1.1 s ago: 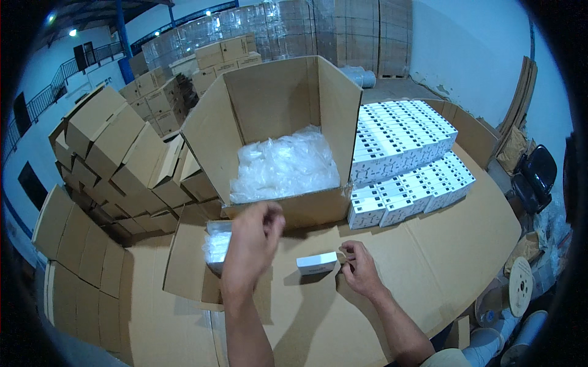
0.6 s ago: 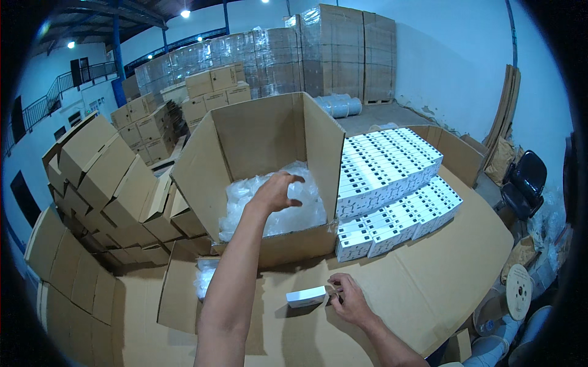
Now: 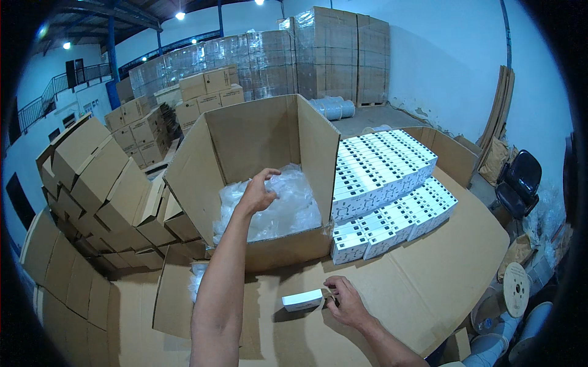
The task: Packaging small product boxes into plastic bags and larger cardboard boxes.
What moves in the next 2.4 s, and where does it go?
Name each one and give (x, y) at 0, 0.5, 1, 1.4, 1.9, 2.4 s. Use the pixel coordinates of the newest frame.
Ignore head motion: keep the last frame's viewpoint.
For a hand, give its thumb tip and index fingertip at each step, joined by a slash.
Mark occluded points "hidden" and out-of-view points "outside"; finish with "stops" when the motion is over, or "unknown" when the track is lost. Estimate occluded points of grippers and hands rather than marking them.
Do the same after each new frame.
clear plastic bag: (274, 184) (264, 169) (264, 200) (310, 323) (324, 322) (330, 322)
left hand: (274, 196)/(278, 176) (264, 171)/(259, 160) (266, 208)/(262, 188) (303, 323)/(298, 313) (308, 336)/(305, 317) (304, 337)/(306, 325)

